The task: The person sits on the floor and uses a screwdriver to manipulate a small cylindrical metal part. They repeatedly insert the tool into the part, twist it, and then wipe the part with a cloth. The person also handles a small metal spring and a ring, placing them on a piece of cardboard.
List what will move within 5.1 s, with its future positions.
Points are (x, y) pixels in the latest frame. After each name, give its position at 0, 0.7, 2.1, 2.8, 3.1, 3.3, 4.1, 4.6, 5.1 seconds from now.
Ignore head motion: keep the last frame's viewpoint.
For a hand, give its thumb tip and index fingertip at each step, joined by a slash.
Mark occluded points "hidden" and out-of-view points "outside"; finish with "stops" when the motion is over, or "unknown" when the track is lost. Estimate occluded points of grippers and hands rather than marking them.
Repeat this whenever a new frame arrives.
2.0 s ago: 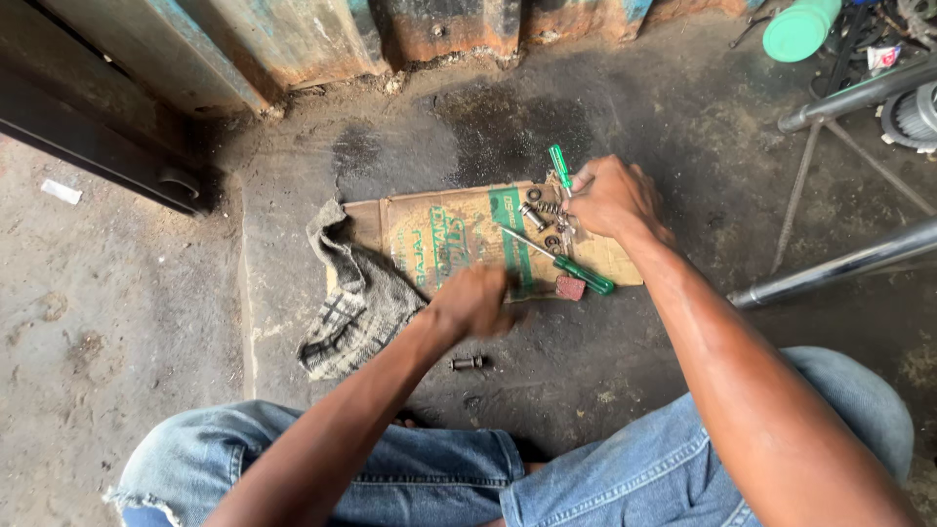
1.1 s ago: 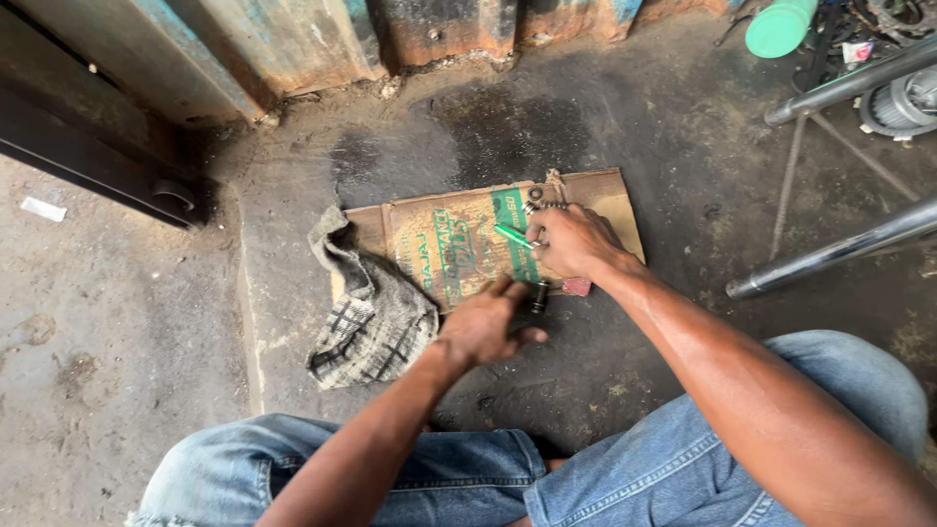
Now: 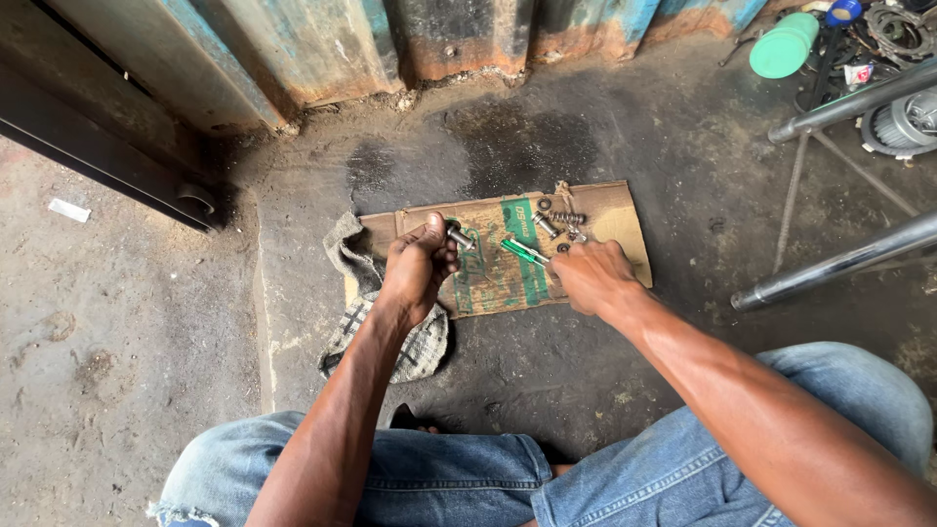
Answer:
small cylindrical metal piston: (460, 237) (501, 241) (489, 231) stops
small piece of red sandpaper: (571, 256) (546, 212) (493, 237) stops
left hand: (436, 215)/(452, 234) (482, 219)/(503, 222) (469, 218)/(494, 230) (475, 222)/(494, 224) stops
right hand: (591, 279)/(562, 272) (551, 204)/(541, 203) (494, 258)/(492, 250) (498, 263)/(498, 260) (502, 249)/(502, 247) (502, 251)/(501, 249) (506, 242)/(511, 248) (510, 260)/(510, 265) (508, 254)/(508, 262)

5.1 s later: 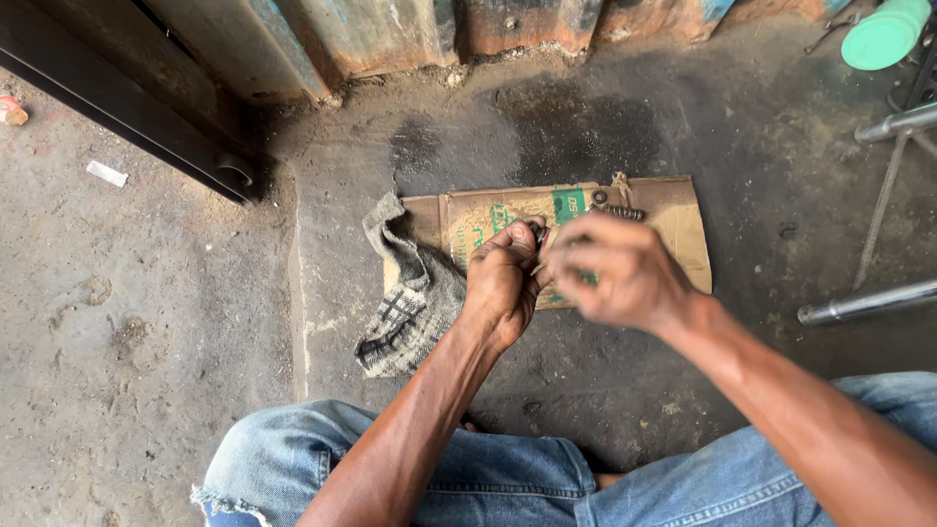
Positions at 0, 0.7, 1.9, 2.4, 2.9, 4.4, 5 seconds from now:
small piece of red sandpaper: (549, 243) (551, 236) (547, 229) (542, 237) (544, 240) (545, 227) (565, 209)
left hand: (523, 221)/(544, 222) (521, 220)/(543, 222) (514, 217)/(533, 221) (511, 217)/(534, 219) (516, 222)/(535, 220) (513, 211)/(529, 212) (506, 216)/(524, 212)
right hand: (558, 264)/(556, 272) (556, 259)/(551, 258) (553, 250)/(545, 245) (552, 259)/(548, 267) (551, 260)/(549, 267) (547, 258)/(546, 245) (566, 232)/(554, 216)

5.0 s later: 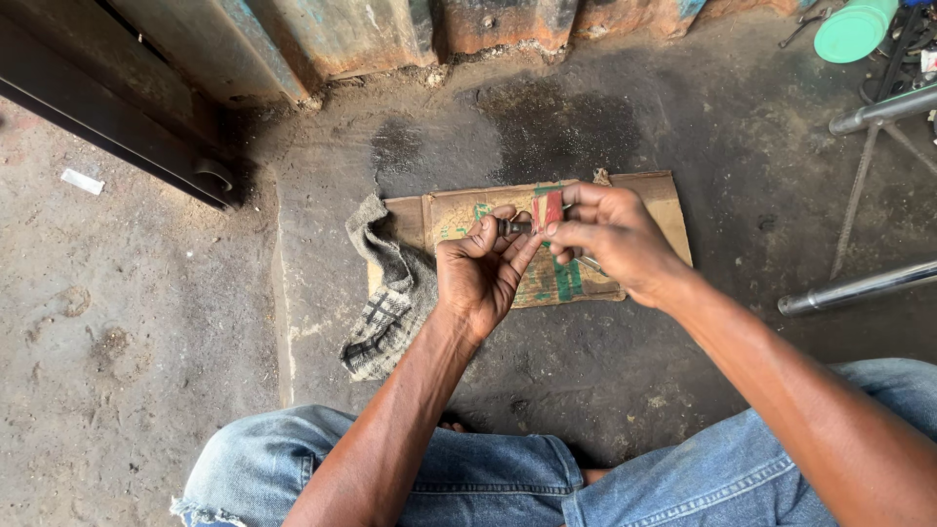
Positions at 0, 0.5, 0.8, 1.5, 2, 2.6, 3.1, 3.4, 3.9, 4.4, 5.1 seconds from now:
small cylindrical metal piston: (515, 227) (524, 229) (532, 236) (526, 234) (529, 239) (532, 238) (532, 234) (521, 226) (523, 221) (530, 231) (530, 233)
small piece of red sandpaper: (548, 209) (543, 234) (550, 229) (541, 239) (546, 242) (550, 227) (556, 214) (580, 189) (545, 217) (543, 234) (542, 252)
left hand: (489, 217)/(507, 212) (508, 226)/(519, 226) (517, 235)/(526, 236) (505, 228)/(515, 233) (511, 229)/(517, 236) (513, 228)/(517, 231) (514, 226)/(514, 233) (493, 210)/(509, 218) (495, 211)/(516, 205) (511, 222)/(528, 224) (521, 229)/(526, 231)
right hand: (549, 232)/(537, 216) (544, 222)/(545, 226) (552, 216)/(557, 226) (541, 224)/(544, 233) (545, 221)/(550, 228) (551, 212)/(556, 222) (556, 207)/(560, 212) (588, 164)/(588, 178) (553, 210)/(547, 210) (547, 216)/(548, 223) (540, 232)/(547, 241)

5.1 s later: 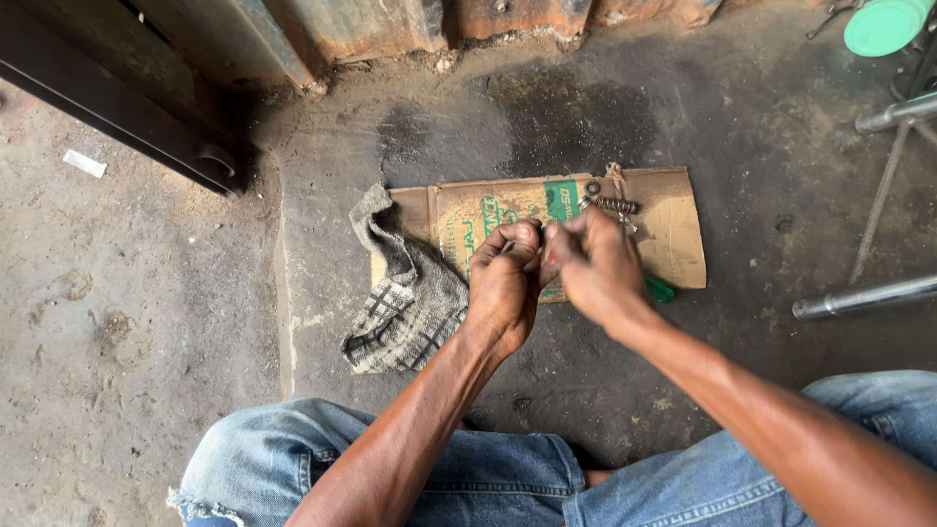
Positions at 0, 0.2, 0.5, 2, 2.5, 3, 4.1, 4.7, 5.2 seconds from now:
small cylindrical metal piston: (540, 233) (547, 233) (542, 234) (548, 236) (549, 237) hidden (552, 230) (557, 233) (562, 235)
left hand: (531, 228)/(536, 231) (534, 234)/(536, 234) (531, 230)/(537, 230) (538, 236)/(546, 230) (536, 234)/(546, 229) (535, 225)/(545, 224) (535, 225)/(543, 223) (536, 222)/(545, 221) (542, 223)/(555, 220)
right hand: (550, 231)/(557, 241) (556, 226)/(564, 238) (554, 226)/(563, 240) (560, 225)/(563, 230) (564, 219)/(570, 232) (566, 216)/(565, 226) (568, 199)/(561, 211) (569, 205)/(564, 221) (577, 188)/(581, 184)

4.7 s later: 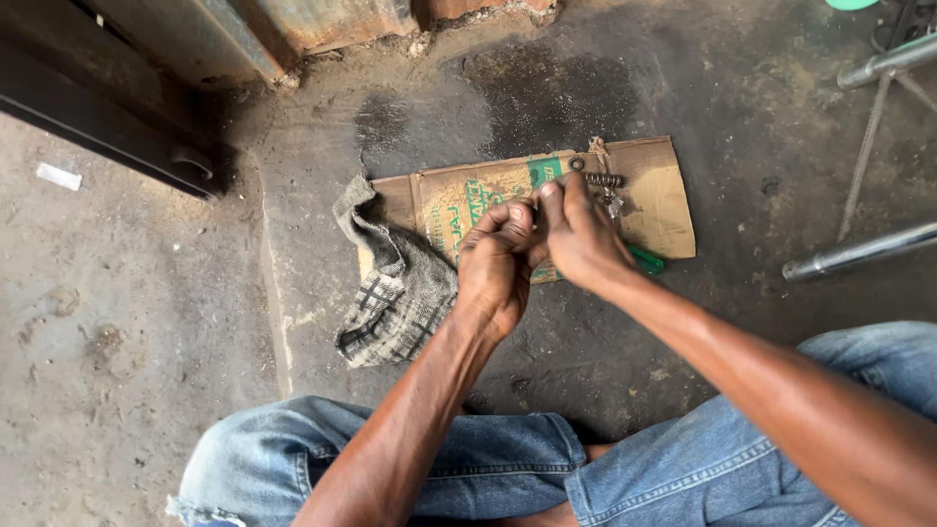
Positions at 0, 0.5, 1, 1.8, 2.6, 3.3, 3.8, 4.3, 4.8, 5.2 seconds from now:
small piece of red sandpaper: hidden hidden (564, 185) hidden (544, 193) (536, 206) (541, 214) (545, 222) hidden hidden
left hand: (520, 207)/(529, 205) (525, 207)/(538, 203) (504, 199)/(531, 203) (513, 205)/(523, 201) (518, 191)/(515, 201) (517, 194)/(529, 212) (515, 195)/(525, 212) (519, 199)/(526, 226) (521, 205)/(529, 230) (512, 202)/(519, 230)
right hand: (552, 188)/(549, 204) (559, 170)/(564, 166) (568, 169)/(558, 162) (532, 242)/(514, 228) (540, 223)/(533, 190) (534, 233)/(536, 215) (540, 242)/(541, 234) (546, 248)/(549, 244) (542, 232)/(542, 215) (542, 237)/(545, 234)

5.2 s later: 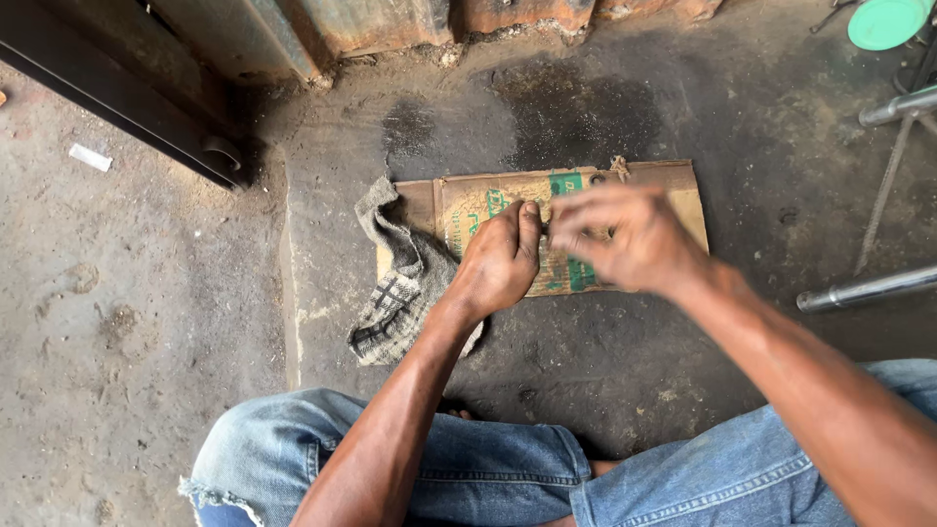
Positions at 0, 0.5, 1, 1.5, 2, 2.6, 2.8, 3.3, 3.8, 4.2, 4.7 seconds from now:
small cylindrical metal piston: (546, 227) (544, 231) (538, 235) (539, 236) (539, 196) (550, 193) (545, 199) (535, 213) stops
left hand: (530, 206)/(535, 235) (532, 206)/(532, 228) (530, 205)/(533, 237) (528, 198)/(527, 227) (514, 182)/(523, 214) (550, 212)/(557, 226) (547, 208)/(571, 221) (516, 193)/(553, 213) (516, 204)/(548, 215) (520, 208)/(534, 219) (518, 208)/(531, 217)
right hand: (558, 241)/(561, 239) (554, 247)/(565, 244) (551, 273)/(548, 256) (554, 266)/(555, 259) (609, 173)/(604, 150) (558, 215)/(564, 191) (560, 218)/(557, 201) (554, 225)/(552, 204) (549, 238)/(545, 222) stops

